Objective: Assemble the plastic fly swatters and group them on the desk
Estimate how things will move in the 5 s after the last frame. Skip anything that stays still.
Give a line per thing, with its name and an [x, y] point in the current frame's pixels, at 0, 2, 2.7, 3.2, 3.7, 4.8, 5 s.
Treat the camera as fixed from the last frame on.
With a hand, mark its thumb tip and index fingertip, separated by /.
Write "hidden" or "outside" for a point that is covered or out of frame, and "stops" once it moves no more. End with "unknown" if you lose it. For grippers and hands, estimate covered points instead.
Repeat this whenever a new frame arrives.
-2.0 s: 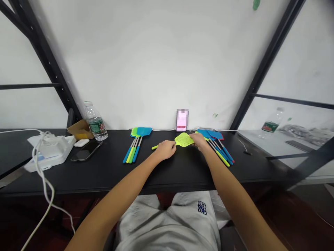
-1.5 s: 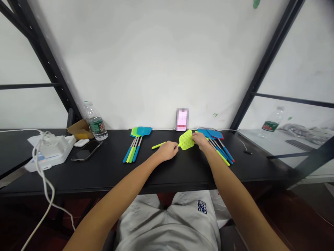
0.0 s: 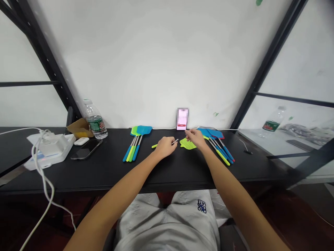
green fly swatter head: [187, 144] [187, 144] [187, 144] [187, 144] [187, 144] [192, 133] [192, 133]
green-grip metal swatter handle: [164, 144] [171, 142] [172, 141] [171, 140] [168, 139] stops
left hand: [176, 142]/[174, 146] [166, 143]/[167, 144] [170, 142]/[170, 143] [172, 141]/[169, 143] [169, 140]/[168, 142] stops
right hand: [185, 132]/[186, 136] [195, 128]/[196, 134] [189, 132]/[190, 137] [188, 137]/[195, 139] [183, 146]/[193, 141] [197, 127]/[197, 136] [196, 128]/[197, 136]

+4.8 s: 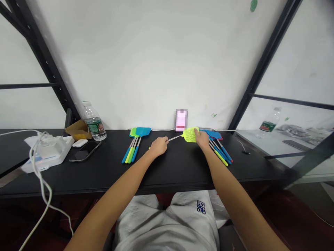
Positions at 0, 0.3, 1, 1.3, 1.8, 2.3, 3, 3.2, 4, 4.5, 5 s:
green fly swatter head: [190, 135] [190, 135] [189, 136] [188, 137] [187, 137] [157, 123] [143, 131] stops
green-grip metal swatter handle: [166, 142] [166, 142] [165, 143] [165, 143] [164, 144] [144, 140] [140, 148] stops
blue fly swatter head: [203, 133] [203, 133] [203, 133] [203, 133] [203, 133] [203, 133] [202, 134] [202, 134] [170, 118] [200, 121] [202, 128]
left hand: [168, 141]/[167, 145] [168, 142]/[167, 145] [167, 143]/[167, 147] [167, 144]/[167, 147] [169, 143]/[167, 146] [152, 135]/[149, 136] [147, 142]/[142, 139] [146, 142]/[142, 139] unknown
right hand: [195, 129]/[196, 137] [195, 129]/[196, 137] [191, 131]/[192, 137] [188, 133]/[190, 137] [192, 129]/[191, 136] [203, 140]/[209, 137] [205, 143]/[208, 140] [205, 142]/[208, 140] [179, 132]/[179, 133] [185, 131]/[182, 134] [188, 128]/[186, 135]

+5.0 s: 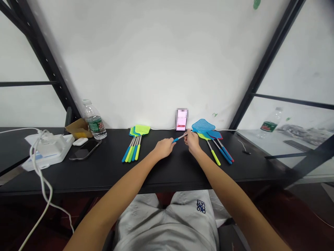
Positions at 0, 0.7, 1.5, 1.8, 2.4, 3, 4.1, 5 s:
blue fly swatter head: [202, 127] [217, 130] [192, 129] [187, 132] [182, 132] [186, 133] [185, 132] [182, 143]
metal swatter rod: [183, 135] [191, 133] [177, 143] [174, 143] [175, 142] [177, 142] [174, 141] [173, 142]
blue swatter handle grip: [175, 140] [171, 139] [145, 138] stops
right hand: [188, 127]/[186, 134] [202, 128]/[199, 131] [182, 131]/[180, 139] [177, 134]/[178, 142] [181, 132]/[184, 136] [191, 135]/[192, 132] [189, 131]/[189, 128] [189, 140]/[189, 137]

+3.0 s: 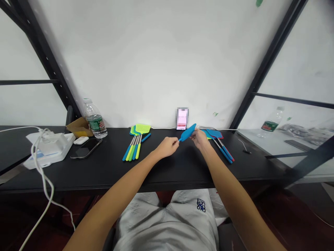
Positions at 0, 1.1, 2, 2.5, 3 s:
blue fly swatter head: [187, 132] [186, 131] [183, 142] stops
left hand: [179, 143]/[177, 148] [178, 140]/[171, 147] [175, 142]/[173, 146] [173, 146]/[171, 147] [174, 147]/[170, 146]
right hand: [192, 134]/[193, 131] [190, 130]/[190, 127] [189, 139]/[190, 136] [190, 138]/[191, 138] [190, 139]/[190, 139]

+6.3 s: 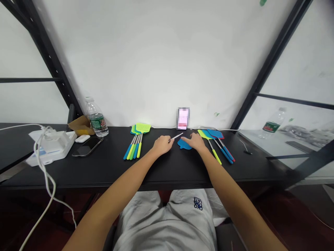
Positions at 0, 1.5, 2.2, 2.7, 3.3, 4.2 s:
blue fly swatter head: [184, 144] [192, 134] [191, 136] [190, 136] [189, 134] [172, 124]
metal swatter rod: [177, 136] [178, 137] [178, 138] [176, 141] [176, 139] [164, 133]
left hand: [174, 140]/[170, 144] [174, 140]/[170, 145] [175, 141]/[170, 147] [175, 142]/[169, 148] [175, 141]/[168, 148] [166, 134]/[164, 139]
right hand: [182, 137]/[190, 137] [201, 130]/[199, 133] [199, 130]/[197, 135] [194, 130]/[196, 135] [192, 129]/[195, 132] [198, 127]/[199, 122]

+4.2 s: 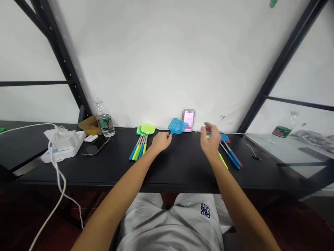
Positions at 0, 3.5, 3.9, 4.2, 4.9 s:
blue fly swatter head: [177, 126] [148, 129] stops
metal swatter rod: [169, 135] hidden hidden [146, 140] [146, 140]
green fly swatter: hidden [208, 137] [208, 137] [208, 137] [200, 138]
left hand: [171, 136]/[169, 141] [149, 136]/[144, 134] [151, 133]/[146, 133] [172, 139]/[169, 142] [181, 149]/[177, 153]

